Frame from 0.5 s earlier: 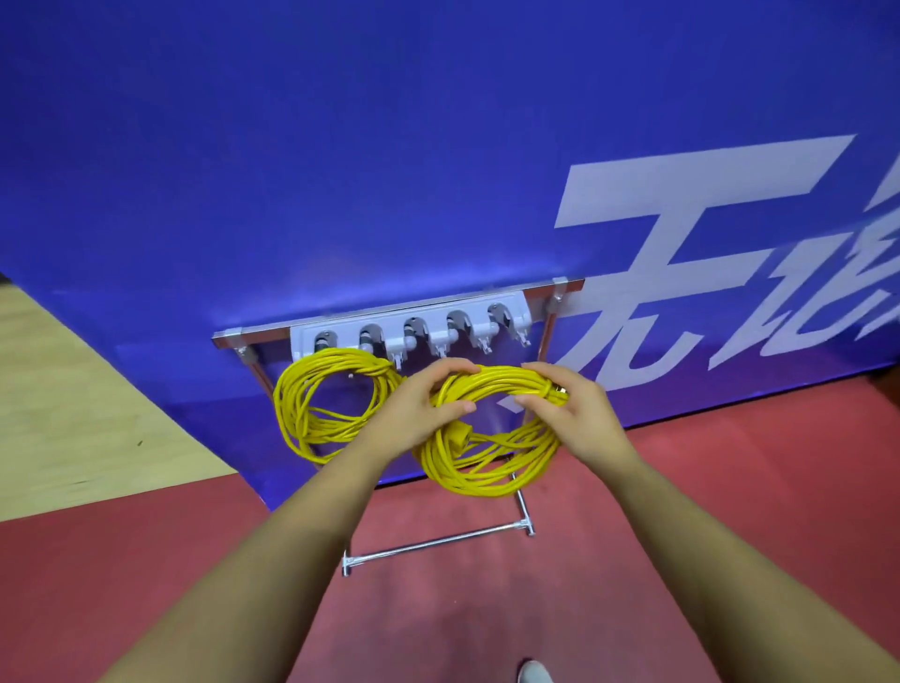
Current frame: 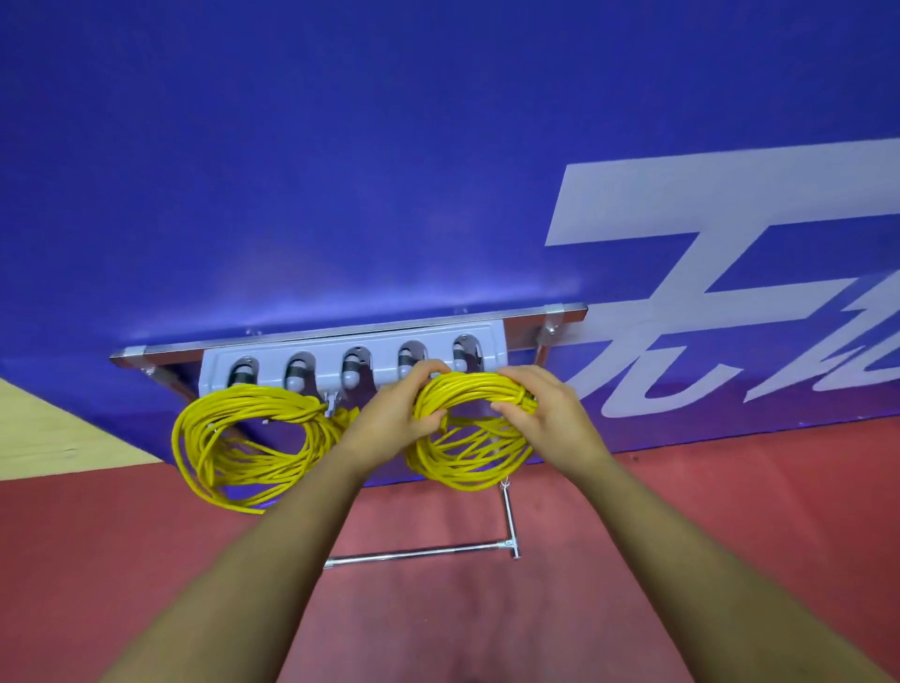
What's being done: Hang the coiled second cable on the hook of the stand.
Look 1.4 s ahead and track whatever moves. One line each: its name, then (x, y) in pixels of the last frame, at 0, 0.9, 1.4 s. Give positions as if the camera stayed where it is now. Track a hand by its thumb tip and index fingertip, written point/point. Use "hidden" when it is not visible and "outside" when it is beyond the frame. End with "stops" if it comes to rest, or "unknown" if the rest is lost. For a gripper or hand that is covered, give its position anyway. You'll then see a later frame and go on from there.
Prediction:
coiled yellow cable: (472, 430) (471, 410) (477, 415)
left hand: (448, 415)/(451, 376) (437, 394)/(448, 358) (441, 398)/(450, 366)
right hand: (497, 406)/(497, 377) (506, 387)/(506, 362) (511, 391)/(517, 378)

